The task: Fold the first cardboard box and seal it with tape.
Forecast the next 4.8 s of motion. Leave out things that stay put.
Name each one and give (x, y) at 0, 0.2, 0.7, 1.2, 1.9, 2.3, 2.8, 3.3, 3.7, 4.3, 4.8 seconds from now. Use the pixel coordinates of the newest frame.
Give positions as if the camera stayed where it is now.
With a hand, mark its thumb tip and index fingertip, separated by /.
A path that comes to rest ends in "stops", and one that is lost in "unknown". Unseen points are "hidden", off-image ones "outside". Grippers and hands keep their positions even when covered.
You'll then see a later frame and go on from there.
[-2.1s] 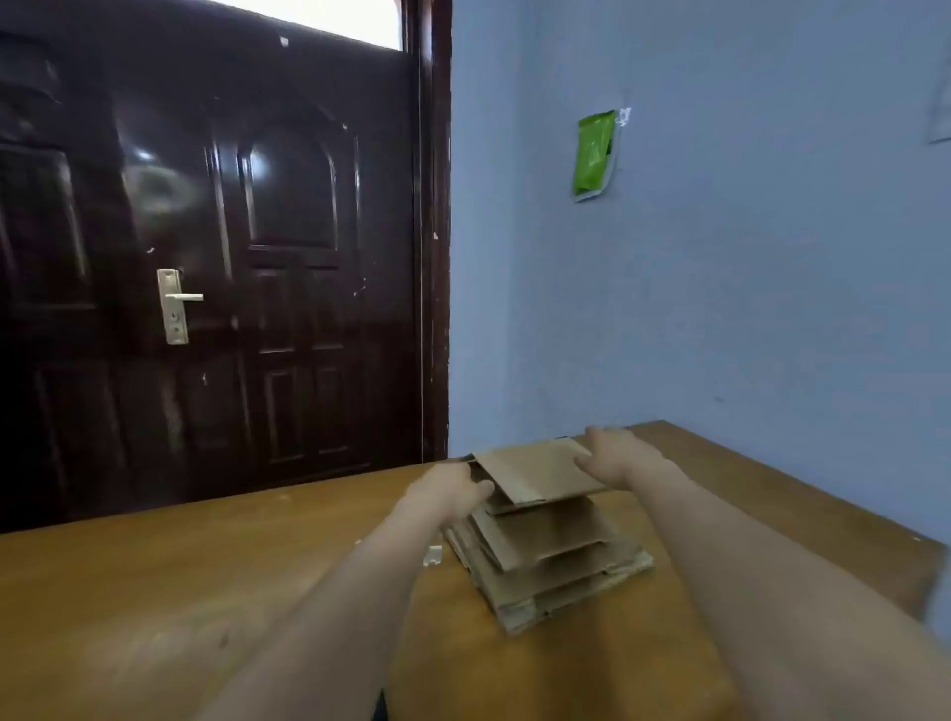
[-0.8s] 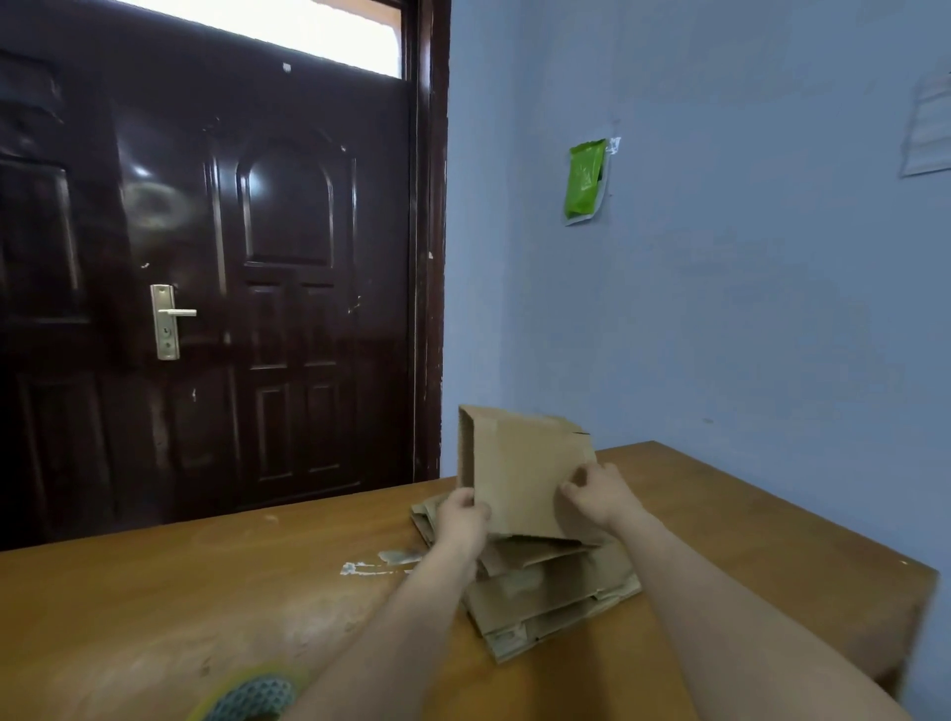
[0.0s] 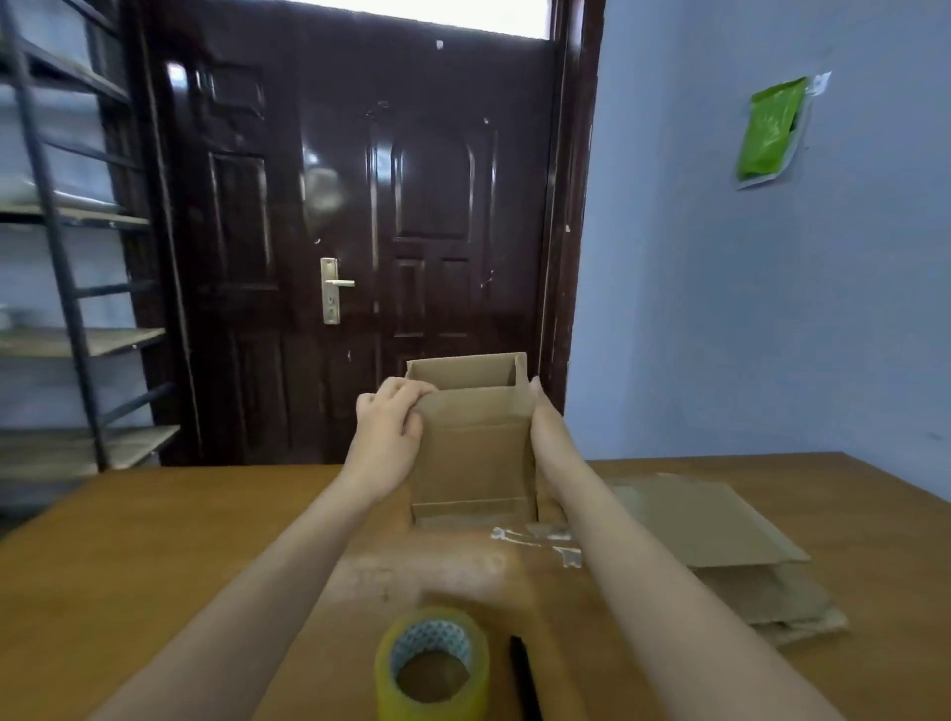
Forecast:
small brown cardboard box: (471, 443) (438, 488) (439, 488) (437, 479) (436, 489) (420, 493) (430, 498) (433, 516) (433, 521) stops
left hand: (401, 415)/(435, 398) (387, 449)/(418, 434) (400, 448)/(410, 439) (403, 443)/(411, 443) (402, 453)/(419, 438) (383, 442)/(400, 439) (392, 449)/(408, 449) (392, 489)/(405, 487) (402, 487)/(415, 488) (394, 486)/(416, 479) (391, 488)/(415, 481)
right hand: (532, 370)/(507, 391) (501, 426)/(469, 441) (478, 434)/(474, 436) (479, 446)/(487, 407) (469, 439)/(461, 445) (460, 436)/(444, 445) (466, 442)/(457, 455) (462, 477)/(456, 485) (462, 481)/(456, 488) (465, 518)/(443, 514) (485, 659)/(483, 659)

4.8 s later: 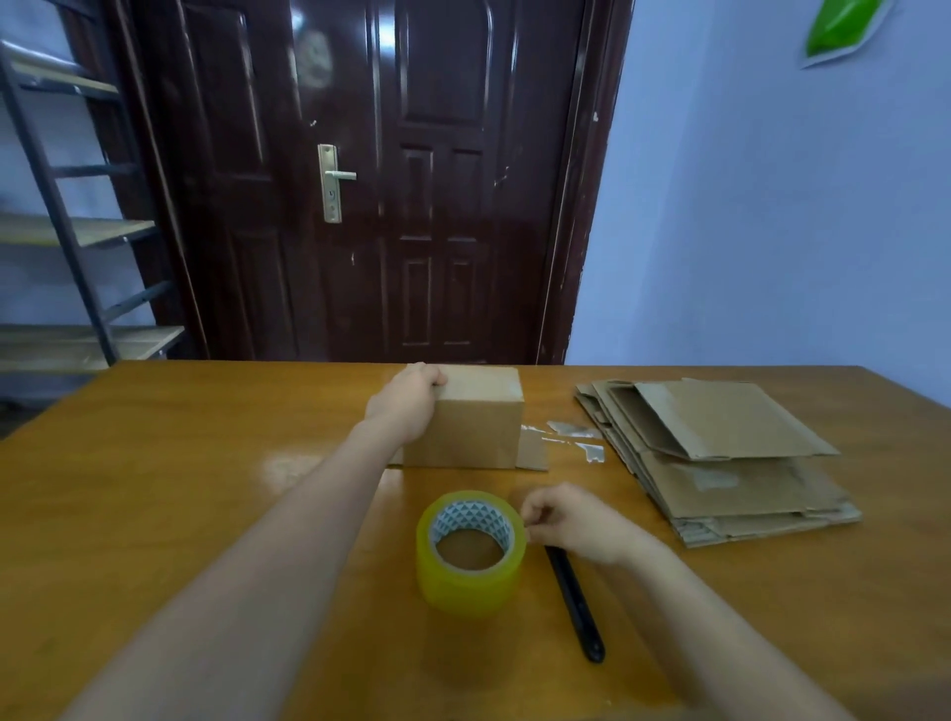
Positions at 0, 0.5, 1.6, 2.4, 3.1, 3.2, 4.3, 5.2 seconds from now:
yellowish packing tape roll: (470, 551) (470, 552) (553, 323) (483, 361) (457, 344) (457, 345) (580, 371) (568, 405)
left hand: (419, 382)/(442, 377) (417, 381)/(442, 375) (427, 380)/(445, 380) (470, 306)/(459, 314) (423, 337)/(427, 333) (420, 340)/(424, 340) (401, 348)/(410, 342) (395, 349)/(405, 348)
right hand: (519, 537)/(520, 537) (530, 521)/(514, 517) (562, 256)/(557, 261) (466, 305)/(448, 300) (469, 344)/(474, 336) (466, 333)/(475, 328) (567, 357)/(550, 330) (565, 379)/(526, 359)

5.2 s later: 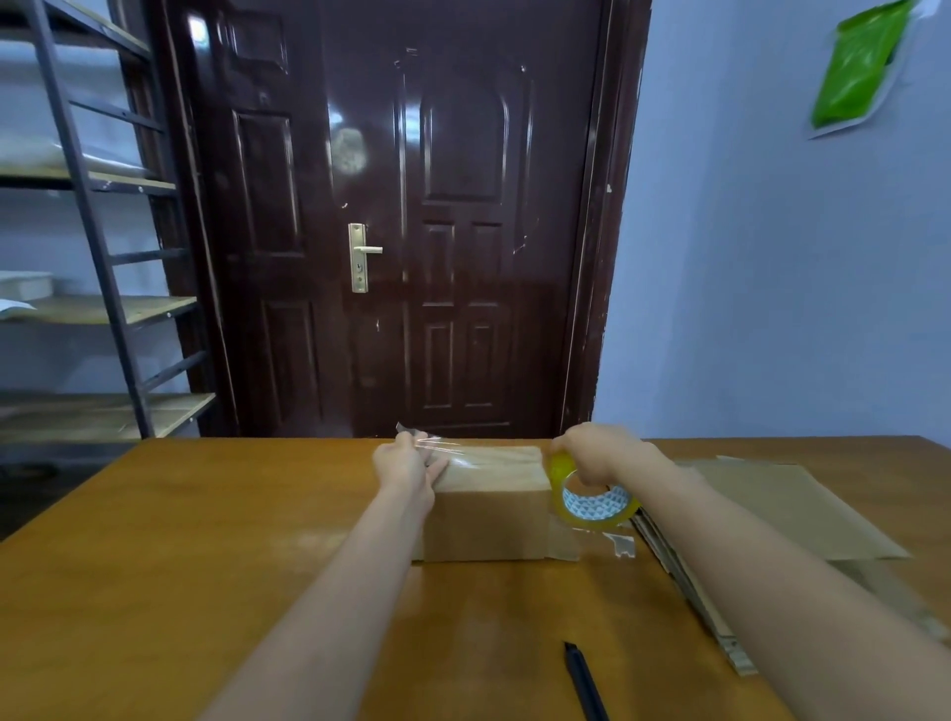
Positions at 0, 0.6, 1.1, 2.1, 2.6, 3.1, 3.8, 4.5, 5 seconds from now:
small brown cardboard box: (484, 505) (488, 505) (486, 505) (486, 506) (485, 506) (485, 507) (486, 508) (424, 518) (420, 521)
yellowish packing tape roll: (593, 488) (589, 490) (589, 492) (587, 500) (585, 502) (586, 502) (584, 506) (528, 514) (558, 516)
left hand: (408, 435)/(418, 433) (410, 429)/(418, 440) (405, 430)/(412, 449) (424, 471)/(426, 478) (427, 480)/(424, 500) (483, 447)/(474, 425) (517, 515)/(528, 456) (504, 504)/(479, 477) (495, 500)/(495, 468)
right hand: (587, 465)/(545, 441) (579, 464)/(538, 447) (577, 470)/(538, 448) (577, 476)/(540, 453) (573, 481)/(535, 455) (577, 482)/(536, 452) (574, 486)/(557, 463) (541, 508)/(531, 480) (554, 493)/(534, 469)

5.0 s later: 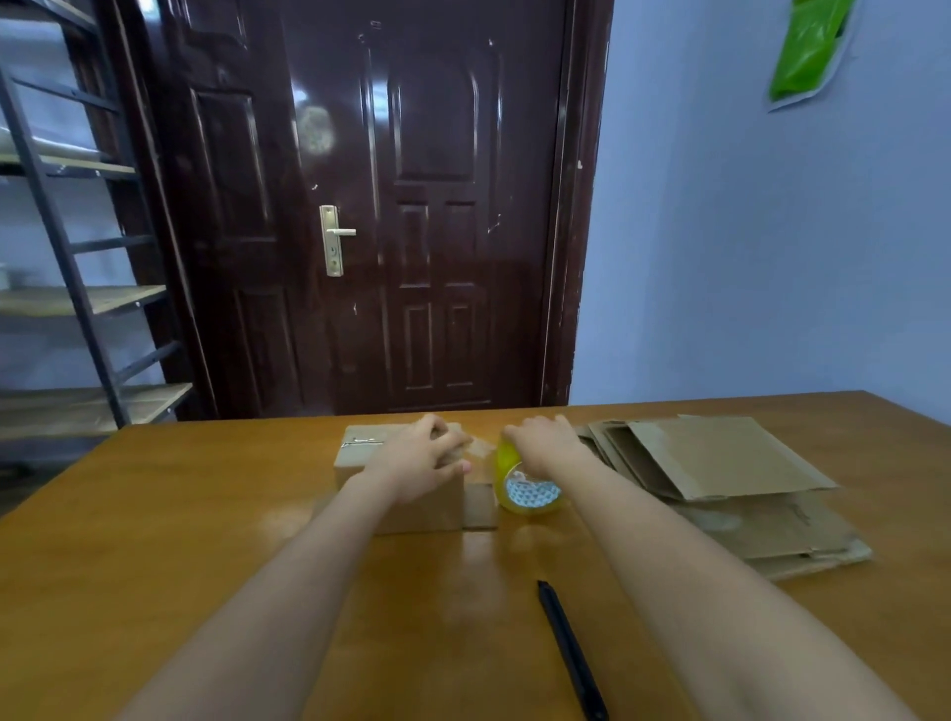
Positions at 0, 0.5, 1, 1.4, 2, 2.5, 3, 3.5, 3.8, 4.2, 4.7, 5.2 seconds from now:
black utility knife: (571, 650) (571, 650) (569, 649) (556, 534) (543, 451) (534, 475) (510, 461) (510, 523) (481, 583) (476, 605) stops
left hand: (471, 460)/(471, 431) (471, 462)/(472, 436) (470, 460)/(473, 435) (468, 463)/(472, 427) (452, 421)/(485, 416) (454, 417)/(518, 428) (454, 417)/(522, 427) (451, 418)/(518, 418) (446, 425)/(499, 400) (457, 433)/(465, 430) (452, 434)/(472, 430) (449, 438)/(467, 438)
right hand: (527, 452)/(508, 432) (514, 464)/(512, 424) (555, 649)/(595, 639) (542, 534)/(557, 533) (532, 448)/(546, 468) (538, 477)/(536, 478) (514, 457)/(524, 468) (515, 525)/(518, 529) (497, 582)/(463, 567) (478, 535)/(473, 530) (472, 464)/(488, 443) (515, 436)/(507, 431)

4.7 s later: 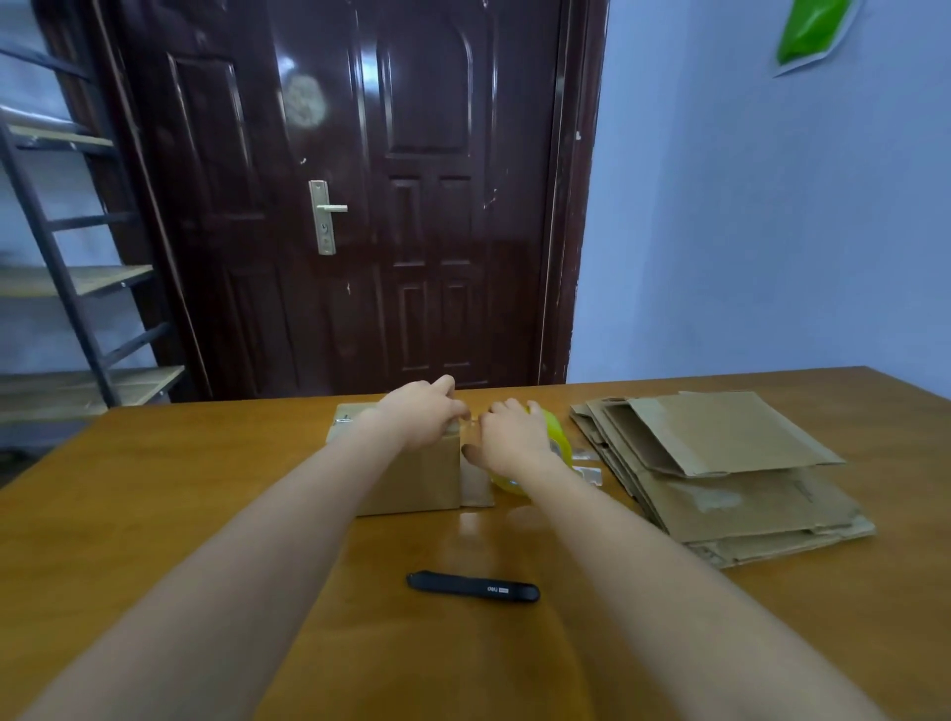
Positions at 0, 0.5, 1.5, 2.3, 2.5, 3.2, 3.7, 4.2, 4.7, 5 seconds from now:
small brown cardboard box: (398, 459) (388, 461) (386, 462) (386, 463) (385, 462) (385, 452) (395, 457) (395, 456) (389, 366) (389, 381)
yellowish packing tape roll: (533, 449) (541, 453) (545, 503) (532, 532) (530, 527) (537, 518) stops
left hand: (447, 413)/(468, 409) (444, 417)/(463, 417) (466, 463)/(456, 451) (471, 464)/(460, 445) (479, 450)/(476, 426) (345, 386)/(301, 381) (373, 404)/(346, 424) (331, 412)/(341, 424) (332, 399)/(324, 361) (345, 420)/(329, 431)
right hand: (468, 443)/(484, 422) (512, 414)/(504, 409) (515, 547)/(510, 522) (508, 513)/(479, 531) (505, 504)/(478, 522) (431, 378)/(458, 369) (416, 406)/(459, 403) (445, 416)/(458, 397) (449, 332)/(450, 349) (461, 416)/(453, 386)

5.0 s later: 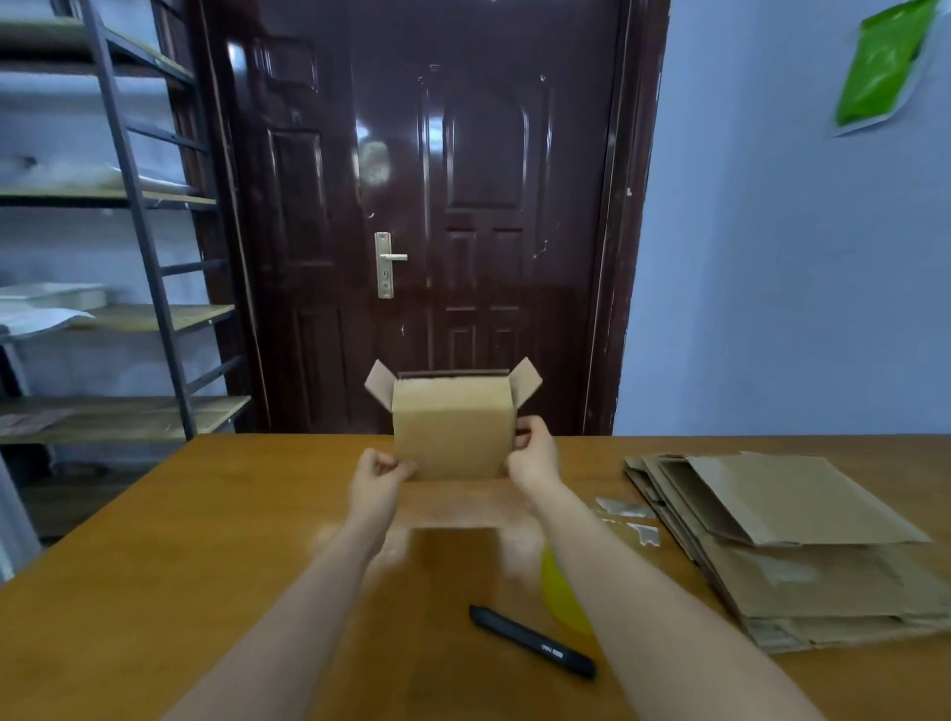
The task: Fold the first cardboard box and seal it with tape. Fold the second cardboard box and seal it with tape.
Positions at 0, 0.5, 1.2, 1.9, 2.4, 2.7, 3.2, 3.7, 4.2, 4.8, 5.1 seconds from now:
small brown cardboard box: (453, 427) (426, 440) (408, 420) stops
second brown cardboard box: (791, 500) (791, 500) (791, 500) (791, 500) (791, 500) (750, 496) (754, 492) (685, 402) (525, 423) (490, 469) (491, 468)
left hand: (411, 461)/(396, 471) (411, 456)/(379, 442) (396, 444)/(354, 419) (457, 464)/(451, 426) (628, 470)/(617, 424) (701, 487)/(676, 465) (745, 485)/(732, 485) (688, 420)/(662, 353) (489, 402)/(540, 374) (448, 381)/(453, 388) (451, 399)/(461, 404)
right hand: (518, 465)/(511, 434) (463, 463)/(466, 444) (438, 456)/(448, 430) (521, 464)/(523, 429) (700, 454)/(705, 427) (819, 485)/(831, 461) (863, 496)/(874, 499) (756, 448)/(788, 436) (628, 390)/(643, 387) (544, 393)/(555, 378) (529, 403)/(525, 399)

